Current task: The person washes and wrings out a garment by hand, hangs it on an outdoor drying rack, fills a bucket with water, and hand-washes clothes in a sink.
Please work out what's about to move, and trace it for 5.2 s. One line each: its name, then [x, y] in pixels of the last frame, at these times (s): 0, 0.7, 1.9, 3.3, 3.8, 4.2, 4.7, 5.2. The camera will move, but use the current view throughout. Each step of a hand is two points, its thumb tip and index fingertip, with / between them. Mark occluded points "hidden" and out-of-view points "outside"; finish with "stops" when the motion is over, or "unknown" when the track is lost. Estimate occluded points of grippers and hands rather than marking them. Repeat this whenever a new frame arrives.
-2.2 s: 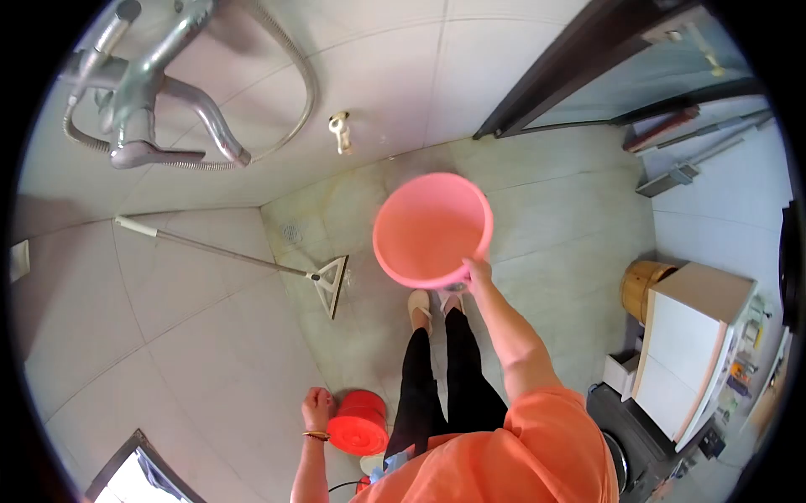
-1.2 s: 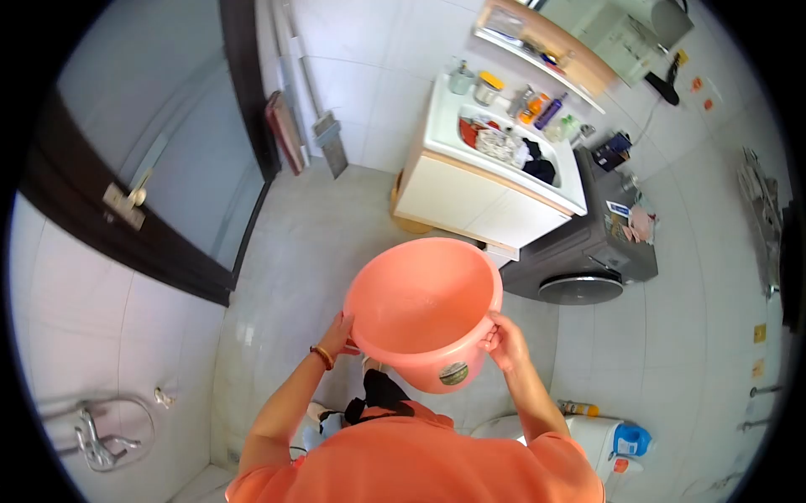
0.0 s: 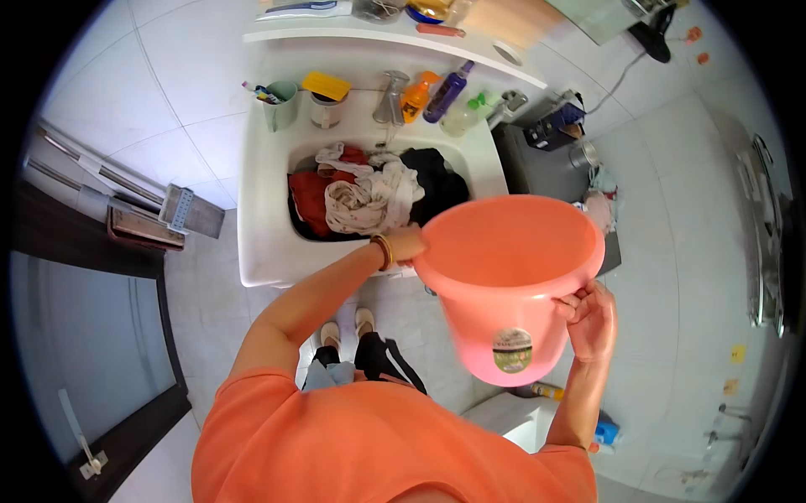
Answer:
pink plastic bucket: [508, 279] [515, 272] [508, 262] [502, 259] [501, 260] [506, 258] [506, 261] [521, 286]
left hand: [429, 250]/[423, 243] [435, 219]/[429, 225] [398, 199]/[393, 177] [425, 219]/[428, 195] [427, 205]/[424, 192] [426, 195]/[425, 170] [411, 100]/[412, 91] [364, 180]/[357, 155]
right hand: [601, 288]/[579, 276] [578, 206]/[566, 208] [539, 161]/[531, 163] [532, 143]/[523, 146] [537, 149]/[527, 153] [534, 147]/[525, 151] [550, 162]/[538, 161] [607, 292]/[596, 291]

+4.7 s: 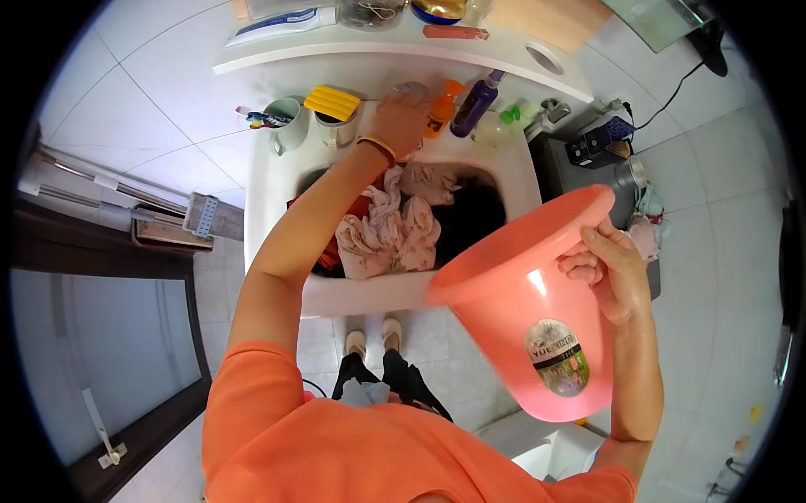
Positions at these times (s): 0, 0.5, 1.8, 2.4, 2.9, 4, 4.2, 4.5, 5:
pink plastic bucket: [534, 299] [551, 335] [507, 392] [510, 366] [488, 361] stops
small white cloth: [385, 195] [385, 195] [429, 204] [435, 224] [456, 232] [407, 174] [415, 171] [405, 160] [402, 177]
left hand: [423, 122]/[425, 110] [380, 207]/[373, 178] [375, 202]/[371, 194] [395, 224]/[389, 215] [401, 232]/[395, 219] [407, 183]/[404, 171] [404, 189]/[405, 179] [390, 153]/[395, 145] [383, 164]/[381, 161]
right hand: [589, 229]/[575, 221] [630, 381]/[619, 374] [513, 415]/[511, 416] [499, 388]/[498, 384] [505, 390]/[497, 393] [420, 185]/[420, 177] [414, 187]/[417, 180] stops

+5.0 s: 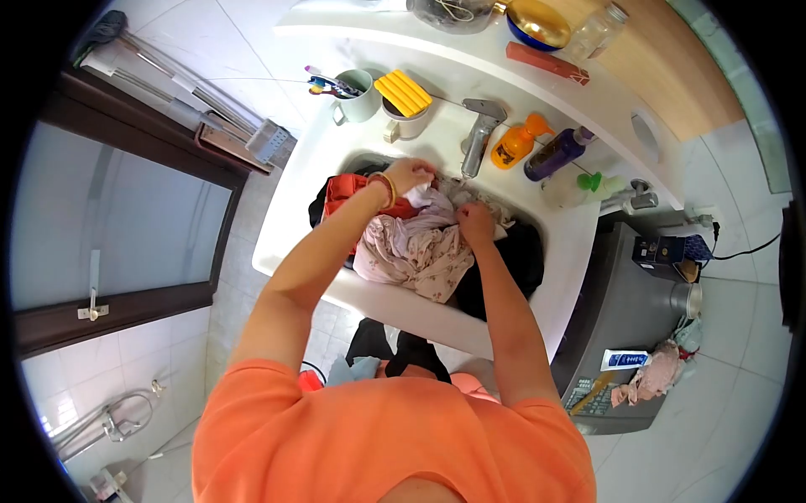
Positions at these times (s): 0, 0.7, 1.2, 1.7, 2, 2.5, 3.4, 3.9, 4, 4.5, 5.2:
small white cloth: [431, 204] [490, 217] [451, 213] [461, 202] [451, 216] [453, 203] [449, 221] [464, 207] [470, 209] [461, 202] [492, 229]
left hand: [432, 176]/[434, 171] [494, 209]/[493, 196] [442, 197]/[441, 193] [504, 228]/[490, 234] [450, 183]/[446, 176] [436, 189]/[435, 176] [452, 191]/[441, 193] [464, 202]/[458, 197] [485, 216]/[479, 212] [449, 188]/[437, 185] [485, 236]/[490, 222]
right hand: [458, 212]/[465, 206] [514, 214]/[515, 204] [461, 215]/[452, 216] [478, 190]/[455, 192] [465, 199]/[456, 197] [481, 203]/[471, 206] [466, 200]/[460, 206] [470, 193]/[462, 196] [486, 195]/[468, 192] [479, 193]/[478, 193] [491, 207]/[473, 202]

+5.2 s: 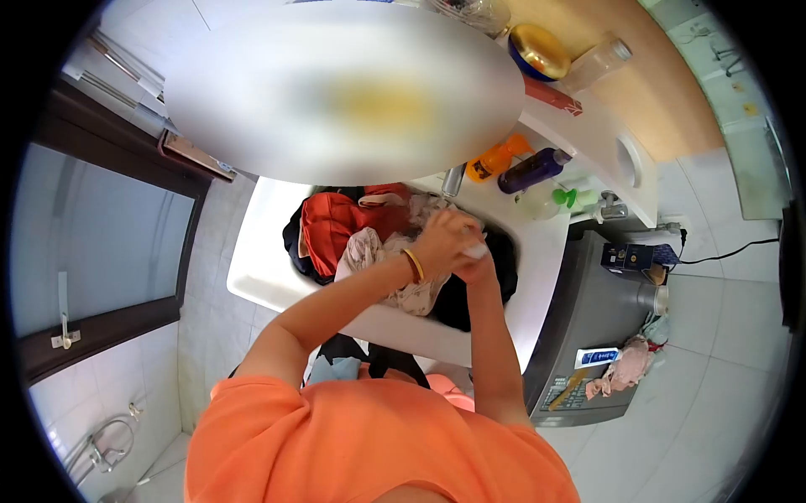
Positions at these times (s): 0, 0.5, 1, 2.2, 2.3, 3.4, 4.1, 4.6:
small white cloth: [471, 246] [456, 244] [472, 267] [452, 236] [457, 239] [472, 446] hidden hidden
cream floral garment: [393, 267] [393, 267] [393, 267] [393, 267] [393, 267] [400, 265] [400, 252] [435, 252]
left hand: [467, 256]/[471, 241] [452, 223]/[457, 225] [479, 261]/[482, 245] [460, 201]/[464, 216] [469, 209]/[474, 218] [408, 244]/[409, 236] [445, 244]/[446, 225] [436, 215]/[433, 215]
right hand: [469, 223]/[450, 218] [472, 224]/[452, 220] [458, 273]/[450, 272] [443, 250]/[452, 247] [442, 257]/[456, 251] [462, 451]/[475, 449] [441, 322]/[450, 313] [531, 272]/[533, 260]

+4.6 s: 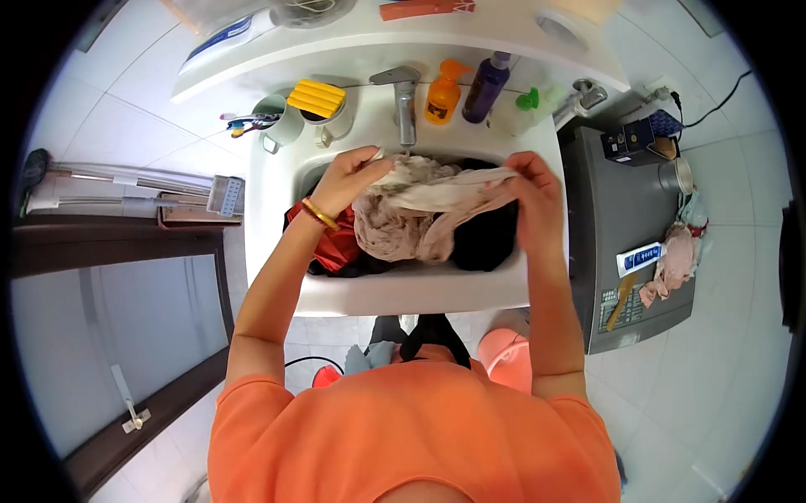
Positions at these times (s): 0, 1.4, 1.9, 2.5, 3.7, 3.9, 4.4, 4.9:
cream floral garment: [422, 205] [425, 195] [459, 183] [424, 208] [427, 205] [423, 213] [451, 185] [419, 216]
left hand: [388, 167]/[389, 169] [418, 168]/[416, 139] [406, 192]/[408, 178] [387, 238]/[379, 226] [394, 243]/[388, 228] [383, 259]/[378, 250] [402, 167]/[400, 138] [414, 193]/[405, 170]
right hand: [502, 182]/[499, 168] [460, 146]/[454, 127] [539, 141]/[533, 123] [422, 186]/[431, 169] [434, 223]/[434, 195] [450, 199]/[451, 191] [499, 145]/[494, 133] [425, 189]/[437, 171]

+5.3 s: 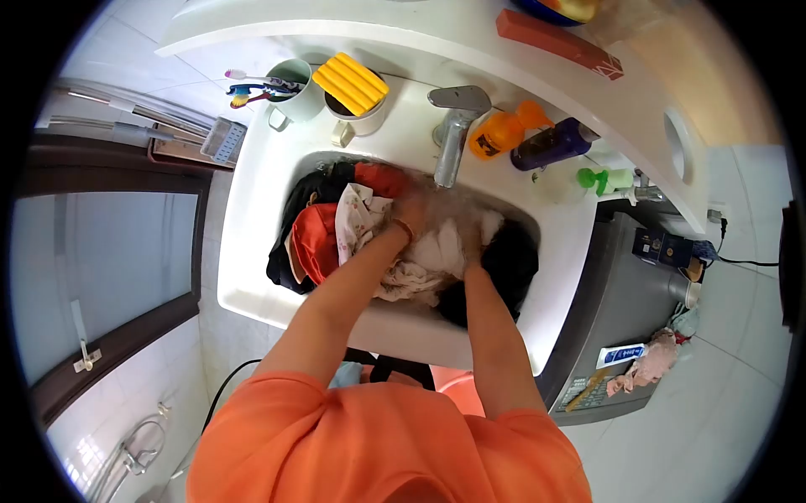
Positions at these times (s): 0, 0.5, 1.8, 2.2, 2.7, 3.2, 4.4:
cream floral garment: [418, 245] [416, 237] [370, 294] [371, 299] [429, 307] [402, 315] outside
left hand: [436, 209]/[432, 205] [479, 222]/[470, 215] [268, 158]/[291, 143] [388, 243]/[412, 218] [420, 251]/[424, 230] [453, 305]/[461, 286] unknown
right hand: [459, 209]/[458, 209] [464, 225]/[445, 218] [575, 320]/[578, 300] [413, 290]/[434, 258] [593, 333]/[574, 312] [458, 304]/[473, 261] unknown

